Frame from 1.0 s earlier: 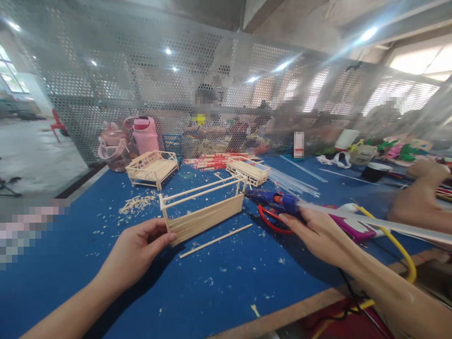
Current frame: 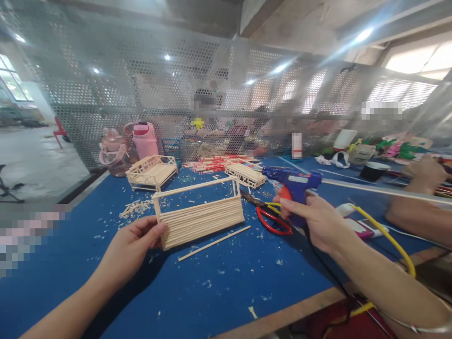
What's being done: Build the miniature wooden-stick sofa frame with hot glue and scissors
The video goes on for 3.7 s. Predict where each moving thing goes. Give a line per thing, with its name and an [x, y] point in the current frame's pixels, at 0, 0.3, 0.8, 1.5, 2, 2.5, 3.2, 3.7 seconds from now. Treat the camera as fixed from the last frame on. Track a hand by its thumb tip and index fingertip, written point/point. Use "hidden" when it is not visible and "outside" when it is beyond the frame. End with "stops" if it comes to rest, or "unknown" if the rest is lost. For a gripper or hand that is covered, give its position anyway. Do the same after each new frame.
miniature wooden-stick sofa frame: [201, 217] [196, 229] [207, 226] [207, 226] [193, 229] [206, 224] [213, 224] [198, 227]
blue hot glue gun with glue stick: [295, 183] [267, 173] [252, 192] [250, 195] [265, 185] [264, 186] [258, 190] [255, 192]
left hand: [172, 224]/[170, 226] [166, 220]/[157, 220] [265, 231]/[263, 250] [287, 235]/[274, 256] [154, 207]/[145, 226] [227, 205]/[218, 217] [239, 210]/[222, 216] [169, 201]/[153, 224]
right hand: [277, 199]/[282, 202] [251, 182]/[254, 182] [259, 203]/[251, 190] [259, 204]/[250, 189] [251, 198]/[248, 197] [250, 197]/[250, 196] [245, 203]/[245, 201] [246, 199]/[246, 208]

